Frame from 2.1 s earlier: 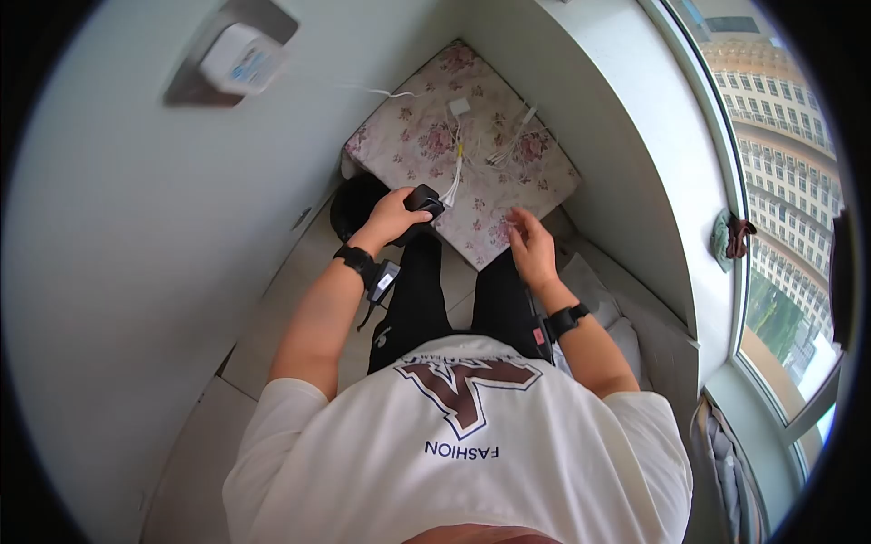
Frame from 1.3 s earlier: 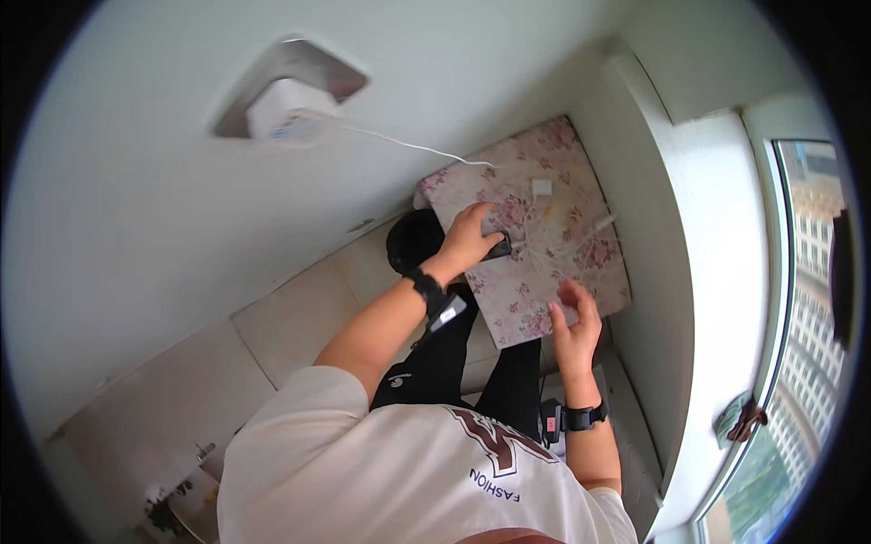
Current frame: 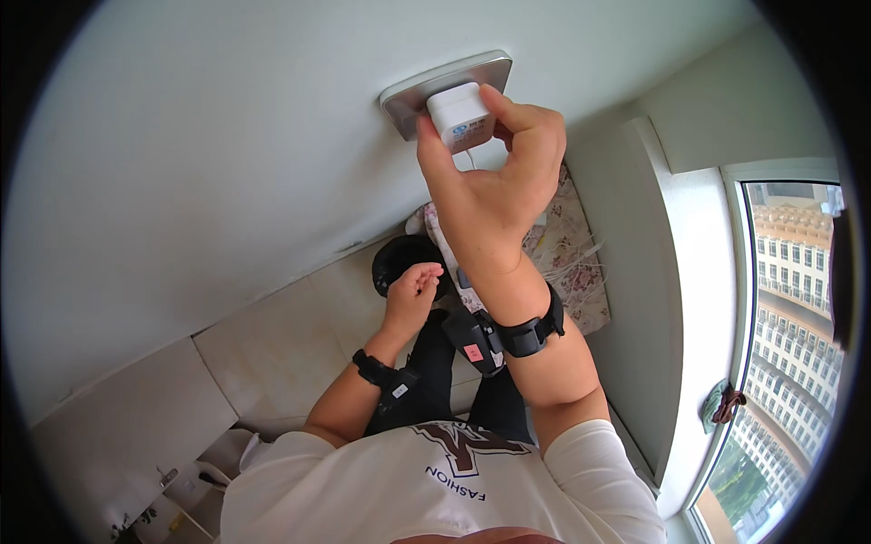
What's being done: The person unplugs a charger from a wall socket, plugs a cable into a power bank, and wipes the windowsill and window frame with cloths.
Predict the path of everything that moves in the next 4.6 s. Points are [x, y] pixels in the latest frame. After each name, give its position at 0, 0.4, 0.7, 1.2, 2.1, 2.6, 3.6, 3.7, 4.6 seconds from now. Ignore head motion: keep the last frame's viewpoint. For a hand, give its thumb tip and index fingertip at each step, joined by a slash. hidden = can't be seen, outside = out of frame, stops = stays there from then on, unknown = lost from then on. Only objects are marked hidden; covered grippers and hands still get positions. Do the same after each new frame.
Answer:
white charger with blue logo: [461, 117] [536, 211] [539, 217] [486, 196] stops
white square charger: [538, 220] [538, 220] [538, 220] [538, 220] [603, 253] [623, 239] [523, 220] [519, 218] [475, 136]
white multi-head cable with keypad tag: [592, 250] [592, 250] [592, 250] [592, 250] [589, 222] [582, 216] [565, 202] [564, 198] [508, 140]
left hand: [434, 278]/[437, 268] [425, 266]/[428, 257] [502, 247]/[494, 212] [479, 206]/[474, 206] [595, 278]/[600, 236] [608, 267]/[627, 254] [501, 238]/[546, 228] [493, 232]/[540, 228] [463, 152]/[498, 154]
right hand: [433, 126]/[485, 95] [536, 219]/[549, 189] [548, 225]/[553, 201] [540, 239]/[546, 227] [611, 247]/[620, 253] [632, 281]/[632, 236] [586, 268]/[613, 236] [582, 264]/[608, 233] [489, 177]/[504, 124]

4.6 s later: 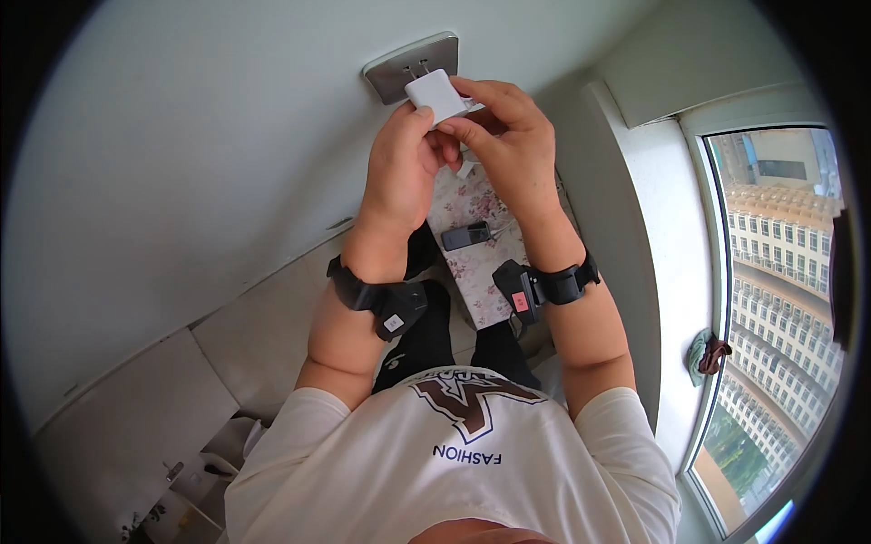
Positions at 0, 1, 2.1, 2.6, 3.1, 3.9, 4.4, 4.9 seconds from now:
white square charger: [435, 97] [428, 92] [426, 78] [423, 76] [416, 79] stops
white multi-head cable with keypad tag: [475, 107] hidden hidden [563, 191] [563, 191] [576, 184] [597, 220] [570, 293]
left hand: [423, 104]/[451, 106] [417, 94]/[439, 108] [409, 86]/[442, 104] [421, 74]/[399, 69] [460, 222]/[455, 206] [552, 220]/[549, 223] [476, 243]/[500, 292] [532, 259]/[540, 234]
right hand: [446, 123]/[455, 85] [442, 113]/[448, 76] [442, 110]/[452, 68] [441, 102]/[456, 79] [530, 219]/[537, 198] [559, 237]/[570, 220] [589, 264]/[586, 259] [630, 275]/[621, 269]

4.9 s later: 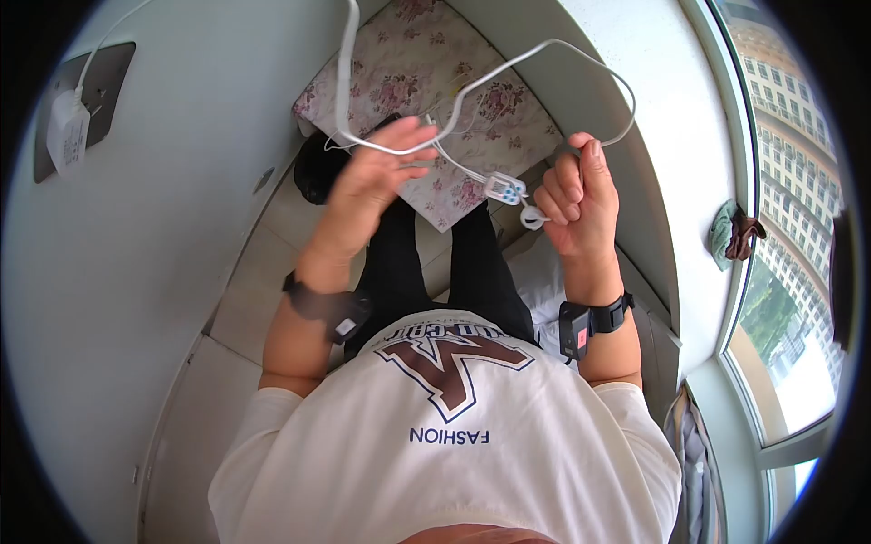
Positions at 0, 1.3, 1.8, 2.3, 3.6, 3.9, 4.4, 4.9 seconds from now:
dark grey power bank: [385, 126] [385, 126] [395, 126] [395, 129] [198, 523] [265, 408] [356, 362] [361, 323]
white multi-head cable with yellow band: [411, 63] [411, 63] [411, 63] [486, 66] [82, 491] [280, 496] [413, 477] [457, 303]
white multi-head cable with keypad tag: [505, 189] [428, 199] [532, 168] [533, 179] [667, 229] [620, 316] [488, 382] [462, 262]
left hand: [389, 181]/[413, 124] [392, 152]/[414, 166] [398, 135]/[383, 114] [407, 143]/[382, 103] outside/[153, 504] [324, 420]/[219, 417] [388, 368]/[307, 383] [365, 332]/[309, 337]
right hand: [597, 143]/[575, 139] [437, 217]/[436, 178] [541, 177]/[546, 167] [545, 169]/[528, 158] [643, 250]/[653, 216] [557, 360]/[576, 337] [416, 420]/[425, 366] [405, 296]/[426, 246]

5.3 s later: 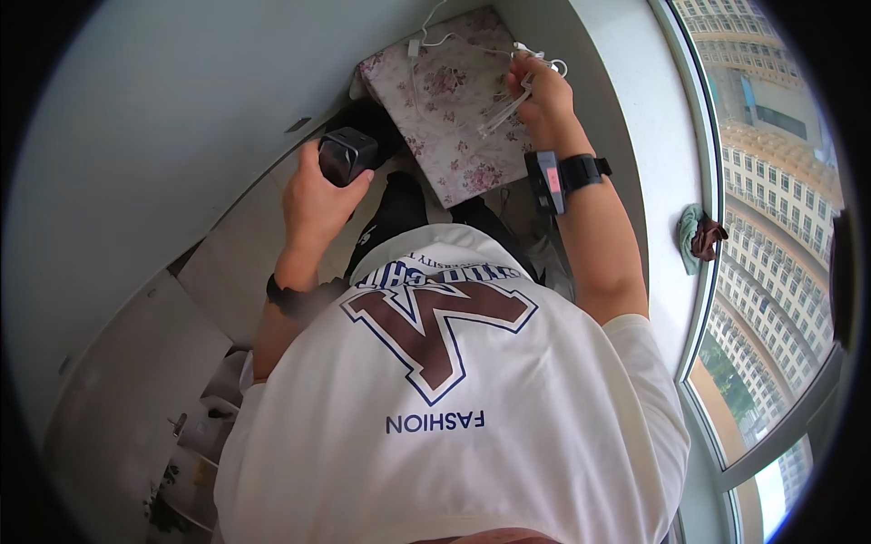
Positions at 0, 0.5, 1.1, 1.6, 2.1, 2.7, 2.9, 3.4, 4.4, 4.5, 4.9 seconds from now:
dark grey power bank: [346, 156] [392, 182] [473, 235] [469, 207] [406, 175] [417, 178] [418, 180] [424, 183] [456, 184] stops
white multi-head cable with yellow band: [514, 57] [452, 91] stops
white multi-head cable with keypad tag: [547, 68] [561, 63] [610, 152] [534, 136] [524, 161] [520, 169] [517, 172] [517, 179] [514, 195] [514, 192] [508, 182]
left hand: [364, 172]/[327, 147] [393, 223]/[431, 140] [448, 276]/[501, 212] [457, 253]/[485, 172] [414, 232]/[414, 146] [430, 215]/[418, 145] [428, 216]/[419, 146] [426, 211]/[425, 145] [436, 195]/[471, 152] stops
right hand: [522, 54]/[524, 57] [573, 33]/[549, 38] [627, 127]/[607, 130] [527, 164]/[538, 107] [522, 159]/[511, 156] [520, 177]/[513, 167] [518, 181]/[509, 170] [515, 186]/[508, 173] [515, 208]/[516, 198] [515, 207]/[518, 198] [503, 202]/[513, 200]

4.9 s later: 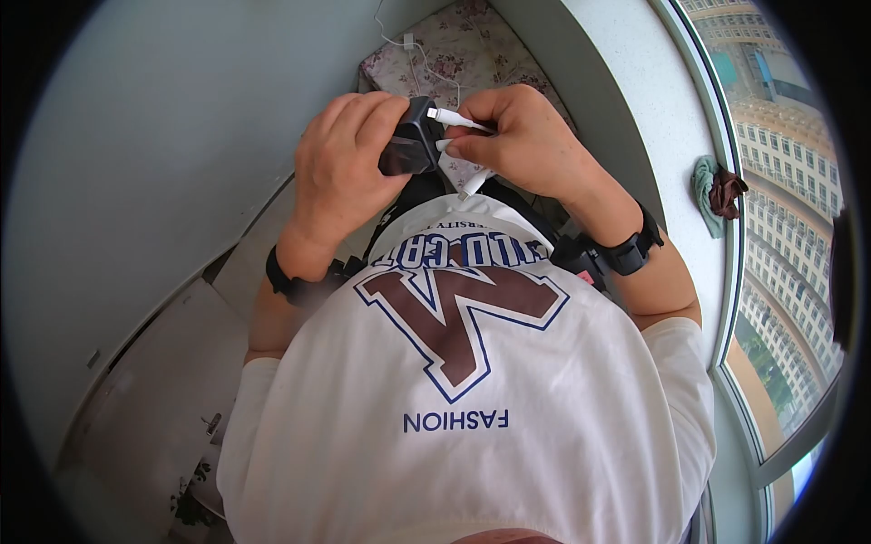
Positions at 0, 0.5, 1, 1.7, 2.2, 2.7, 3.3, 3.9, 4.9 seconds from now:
dark grey power bank: [411, 137] [399, 109] [451, 109] [455, 115] [454, 118] [452, 144] [455, 156] [460, 168] [460, 155]
white multi-head cable with keypad tag: [460, 125] [481, 61] [429, 29] [429, 17] [440, 17] [459, 38] [472, 54] [482, 65] [488, 55]
left hand: [396, 149]/[406, 98] [417, 138]/[379, 97] [419, 77]/[428, 77] [425, 89]/[408, 71] [426, 93]/[408, 70] [437, 127]/[425, 90] [441, 149]/[432, 105] [443, 135]/[439, 110] [447, 141]/[442, 100]
right hand: [457, 145]/[469, 144] [508, 63]/[515, 42] [495, 85]/[457, 67] [493, 96]/[450, 67] [492, 102]/[459, 69] [463, 133]/[451, 88] [484, 125]/[455, 95] [490, 116]/[466, 108] [497, 126]/[474, 102]

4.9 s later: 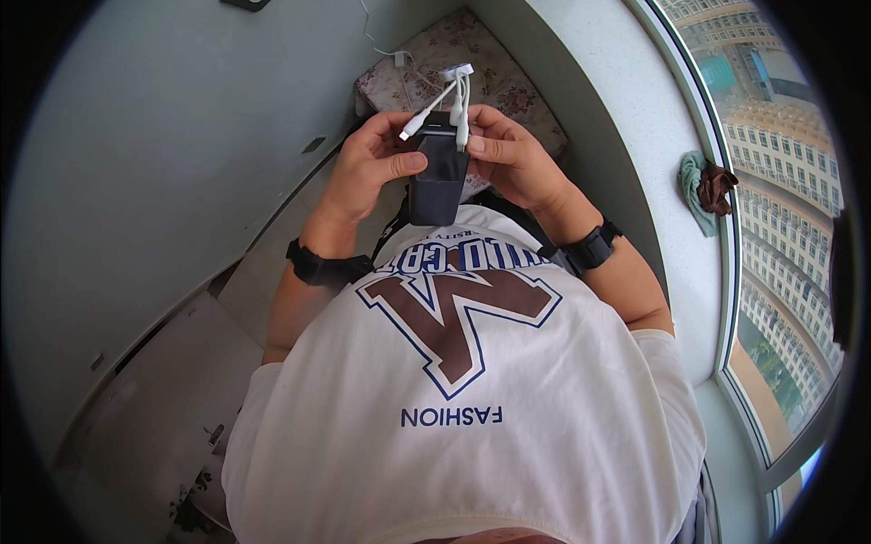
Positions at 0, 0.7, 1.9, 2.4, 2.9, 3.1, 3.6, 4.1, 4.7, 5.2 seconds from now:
dark grey power bank: [437, 169] [436, 164] [454, 128] [413, 124] [428, 92] [419, 98] [437, 117] [428, 123] [447, 141] [460, 155]
white multi-head cable with keypad tag: [457, 72] [467, 72] [505, 75] [457, 84] [477, 43] [456, 27] [447, 29] [459, 27] [476, 36] [494, 53]
left hand: [422, 156]/[419, 119] [428, 170]/[419, 113] [452, 157]/[429, 102] [416, 153]/[397, 120] [436, 124]/[408, 91] [420, 92]/[398, 91] [423, 85]/[409, 92] [406, 94]/[397, 93] [421, 110]/[411, 109] [434, 134]/[420, 115]
right hand: [468, 139]/[448, 118] [472, 159]/[451, 116] [496, 97]/[479, 97] [561, 84]/[575, 55] [439, 82]/[445, 66] [439, 61]/[433, 60] [468, 66]/[429, 68] [467, 66]/[424, 65] [489, 86]/[442, 76] [498, 110]/[453, 86]

